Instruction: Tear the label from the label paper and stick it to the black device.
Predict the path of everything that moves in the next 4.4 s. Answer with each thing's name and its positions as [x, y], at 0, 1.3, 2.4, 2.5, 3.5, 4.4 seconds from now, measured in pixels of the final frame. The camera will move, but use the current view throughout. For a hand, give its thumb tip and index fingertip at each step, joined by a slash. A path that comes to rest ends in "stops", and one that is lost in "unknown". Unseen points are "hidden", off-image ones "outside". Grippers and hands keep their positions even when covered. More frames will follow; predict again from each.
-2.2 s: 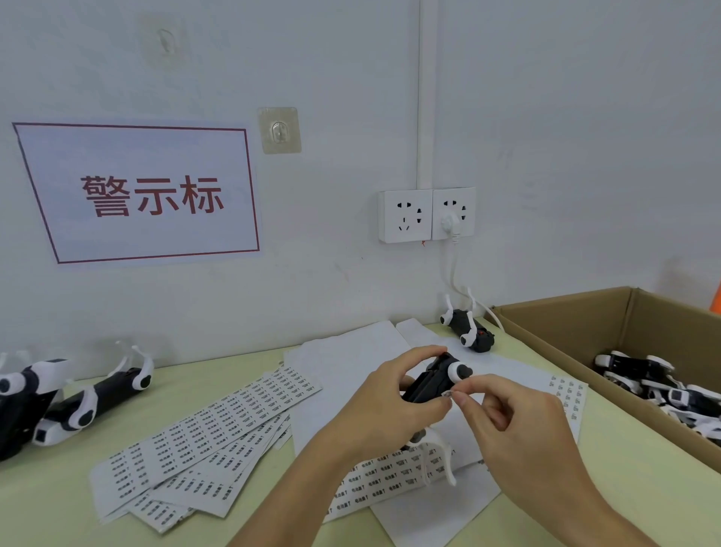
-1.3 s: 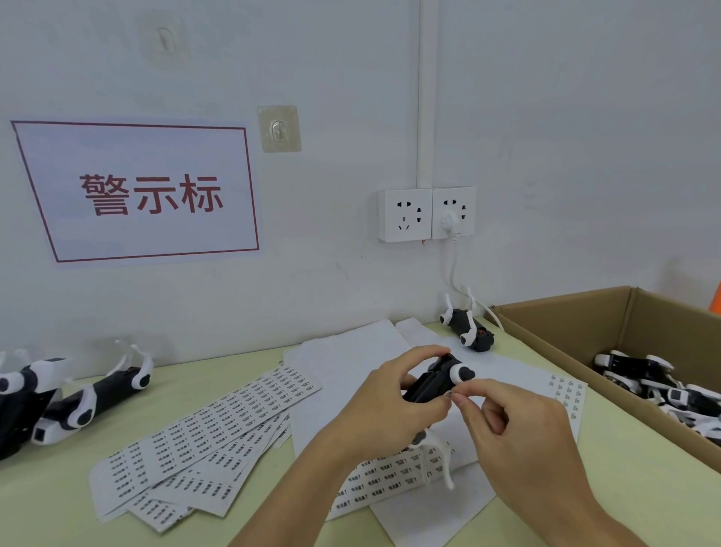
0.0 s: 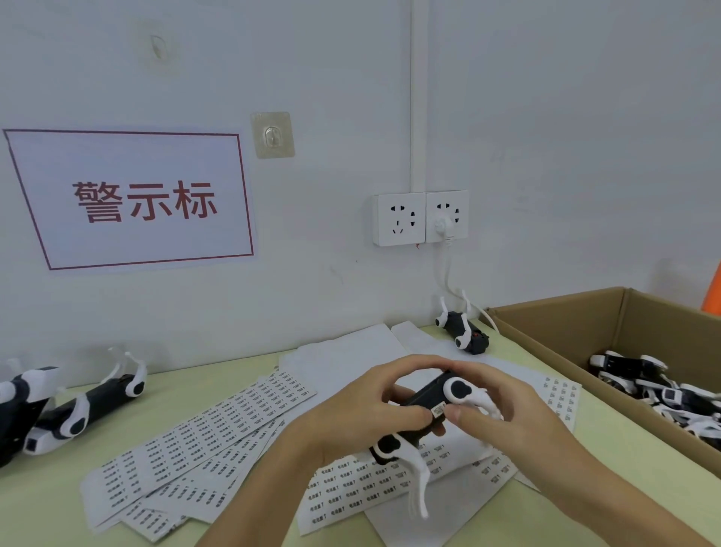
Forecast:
black and white robot dog toy: [421, 415] [410, 419] [430, 381] [482, 338] hidden hidden
black and white robot dog toy: [90, 407] [90, 407] [90, 407] [90, 407] [123, 387] [237, 349]
left hand: [429, 408]/[459, 364] [432, 401]/[448, 373] [359, 334]/[368, 349] [344, 329]/[355, 343] [159, 354]/[155, 352] [266, 331]/[241, 355]
right hand: [442, 404]/[435, 362] [434, 410]/[424, 389] [467, 375]/[440, 398] [520, 339]/[488, 345] [514, 381]/[491, 375] [461, 413]/[462, 394]

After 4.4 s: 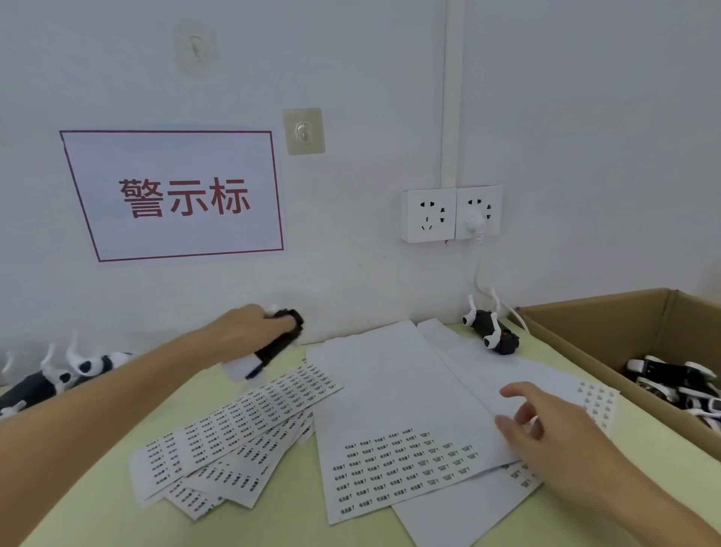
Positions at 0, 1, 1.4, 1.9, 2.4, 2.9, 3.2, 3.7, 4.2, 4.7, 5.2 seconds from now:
black and white robot dog toy: [270, 342] [346, 385] [373, 379] [415, 384] [461, 374] [462, 378] [464, 398] hidden hidden hidden hidden
large white label sheet: [400, 420] [421, 428] [410, 422] [414, 426] [414, 426] [414, 426] [414, 426] [414, 426] [396, 410] [411, 404] [409, 402]
left hand: [296, 324]/[273, 346] [466, 372]/[465, 368] [377, 398]/[364, 335] [416, 399]/[422, 389] [457, 384]/[467, 367] [458, 387]/[474, 376] [460, 390]/[466, 373] [303, 313]/[312, 312] [499, 498]/[469, 426] [495, 450]/[472, 430] [492, 407]/[477, 418]
right hand: [492, 414]/[493, 395] [482, 445]/[483, 398] [480, 434]/[485, 387] [490, 392]/[480, 381] [509, 373]/[482, 362] [498, 369]/[484, 366] [489, 386]/[474, 385] [588, 375]/[568, 372] [481, 436]/[480, 391] [482, 427]/[493, 381] [484, 417]/[505, 390]

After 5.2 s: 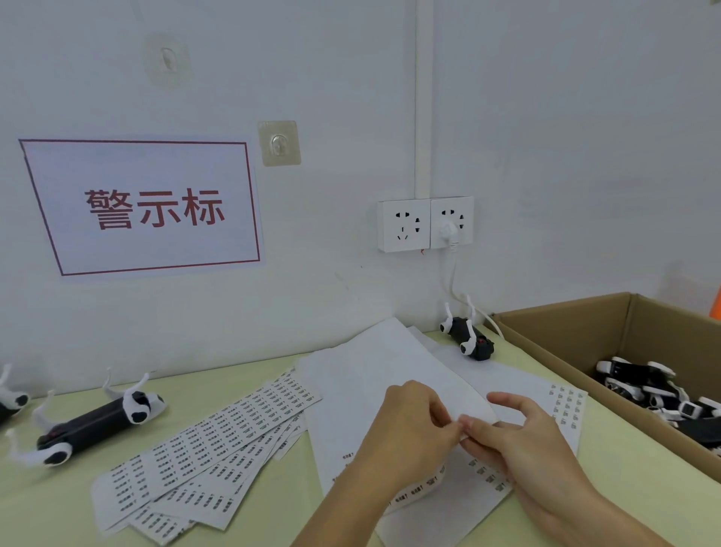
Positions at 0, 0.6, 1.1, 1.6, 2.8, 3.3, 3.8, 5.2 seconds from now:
black and white robot dog toy: [92, 426] [92, 426] [92, 426] [92, 426] [82, 431] [209, 361] [437, 384] [423, 406]
large white label sheet: [385, 412] [386, 413] [393, 424] stops
small white label sticker: hidden hidden hidden hidden [448, 397] [455, 381] [497, 336] [461, 399]
left hand: [466, 413]/[452, 424] [443, 420]/[446, 433] [401, 394]/[408, 400] [444, 439]/[438, 429] [157, 396]/[140, 382] [172, 309]/[193, 325] [387, 378]/[403, 372] [438, 422]/[428, 393]
right hand: [459, 423]/[479, 396] [459, 423]/[477, 397] [493, 402]/[491, 385] [457, 417]/[433, 411] [468, 404]/[446, 405] [454, 406]/[449, 386] [439, 430]/[497, 335] [463, 395]/[463, 405]

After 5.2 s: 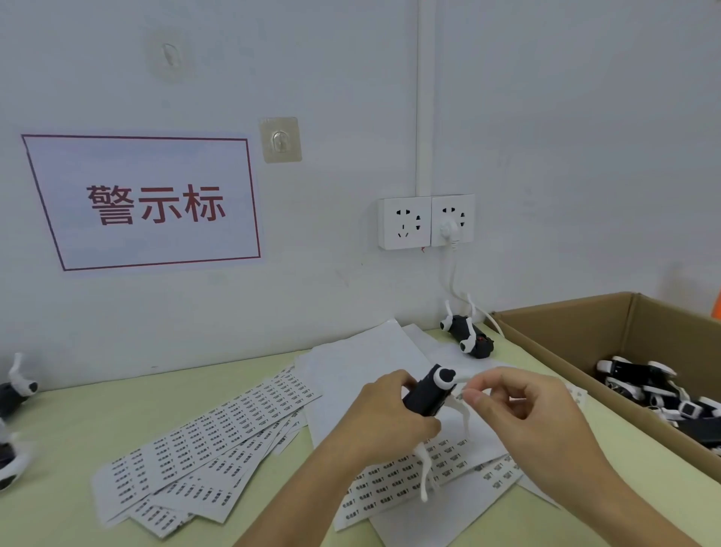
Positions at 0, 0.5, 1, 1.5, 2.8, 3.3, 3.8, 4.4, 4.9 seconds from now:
black and white robot dog toy: [421, 403] [432, 407] [435, 403] [437, 400] [440, 395] [426, 382] [420, 379] [411, 378] [416, 389]
small white label sticker: [460, 396] [452, 409] [454, 402] [453, 402] [458, 394] [441, 381] [436, 377] [435, 387] [435, 395]
left hand: [437, 419]/[426, 390] [457, 421]/[435, 421] [454, 412]/[435, 424] [458, 408]/[433, 423] [460, 394]/[434, 418] [442, 400]/[422, 409] [433, 402]/[419, 400] [423, 398]/[420, 372] [412, 412]/[445, 391]
right hand: [461, 392]/[461, 401] [454, 404]/[453, 420] [455, 399]/[453, 413] [453, 404]/[453, 414] [457, 406]/[459, 410] [475, 423]/[430, 386] [471, 440]/[425, 377] [458, 441]/[424, 373] [459, 382]/[452, 344]

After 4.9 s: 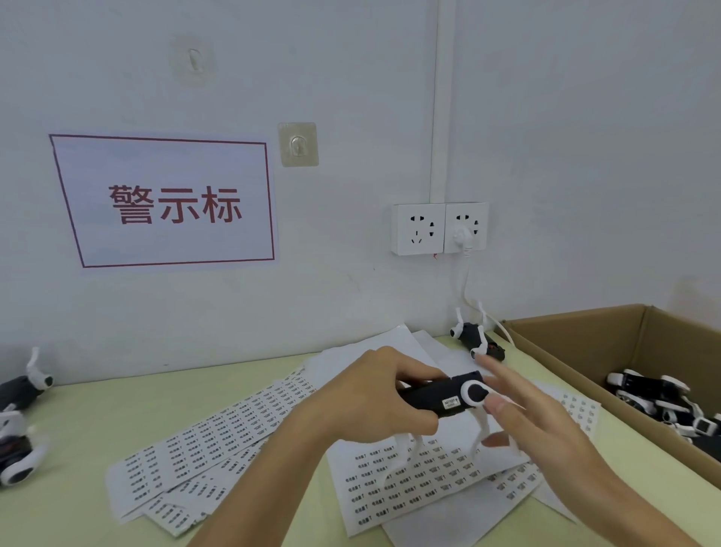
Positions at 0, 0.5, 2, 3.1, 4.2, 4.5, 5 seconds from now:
black and white robot dog toy: [438, 396] [445, 377] hidden hidden hidden hidden hidden
black and white robot dog toy: [11, 452] [11, 452] outside [429, 412] [438, 395] [429, 399] [333, 378]
small white label sticker: [451, 403] [464, 375] hidden hidden hidden hidden hidden
left hand: [427, 419]/[461, 399] [428, 382]/[420, 359] [138, 421]/[101, 428] [399, 334]/[412, 322] [440, 410]/[451, 387] [432, 408]/[446, 394] [335, 387]/[340, 359]
right hand: [476, 390]/[469, 352] [504, 379]/[476, 376] [559, 382]/[543, 379] [432, 468]/[431, 391] [476, 400]/[470, 438] [482, 404]/[465, 434] [481, 428]/[489, 404]

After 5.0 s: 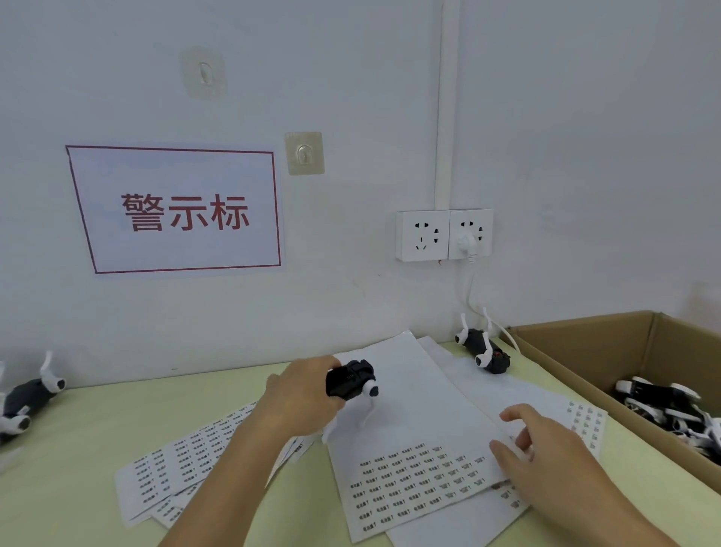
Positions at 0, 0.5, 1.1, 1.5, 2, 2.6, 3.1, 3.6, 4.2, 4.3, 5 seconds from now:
black and white robot dog toy: [338, 383] [337, 387] [337, 387] [337, 387] [337, 387] [337, 387] [337, 387] [337, 387] [339, 384] [341, 380] [421, 438]
left hand: [340, 393]/[345, 365] [501, 471]/[475, 442] [477, 444]/[460, 450] [460, 443]/[462, 455] [439, 440]/[439, 450] [439, 406]/[440, 413] [443, 411]/[444, 419] [479, 432]/[493, 424] [326, 388]/[327, 373] [331, 387]/[328, 376] [449, 440]/[451, 382]
right hand: [486, 436]/[493, 411] [482, 445]/[485, 407] [462, 465]/[477, 410] [469, 468]/[481, 415] [486, 464]/[490, 421] [465, 445]/[446, 425] [464, 442]/[443, 428] [483, 417]/[465, 417] [462, 436]/[462, 437] [465, 434]/[464, 435] [466, 423]/[464, 433]

